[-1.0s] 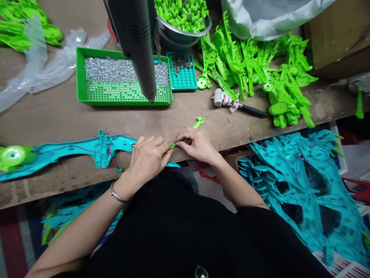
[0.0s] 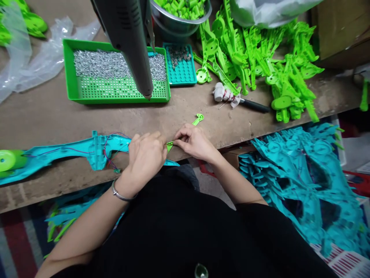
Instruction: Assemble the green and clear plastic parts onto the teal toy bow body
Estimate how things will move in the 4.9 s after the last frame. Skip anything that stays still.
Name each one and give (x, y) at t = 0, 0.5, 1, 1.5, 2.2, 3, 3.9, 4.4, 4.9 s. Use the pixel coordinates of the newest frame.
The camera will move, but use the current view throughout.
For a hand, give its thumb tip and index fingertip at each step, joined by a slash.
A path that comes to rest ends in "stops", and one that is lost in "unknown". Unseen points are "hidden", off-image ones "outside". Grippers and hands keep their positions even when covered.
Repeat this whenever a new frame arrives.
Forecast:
teal toy bow body: (92, 149) (92, 149) (92, 149) (89, 150) (89, 151) (87, 150) (86, 148) (81, 150) (83, 148)
left hand: (164, 143)/(162, 149) (165, 145)/(161, 152) (161, 156)/(161, 156) (152, 152)/(154, 151) (151, 145)/(155, 149) (144, 144)/(148, 148) (135, 145)/(136, 150) (135, 143)/(139, 145) (139, 140)/(142, 141)
right hand: (175, 141)/(175, 142) (175, 151)/(167, 147) (172, 150)/(169, 150) (172, 149)/(170, 149) (171, 154)/(162, 148) (166, 152)/(164, 153) (153, 156)/(145, 146) (153, 155)/(145, 148) (151, 157)/(147, 150)

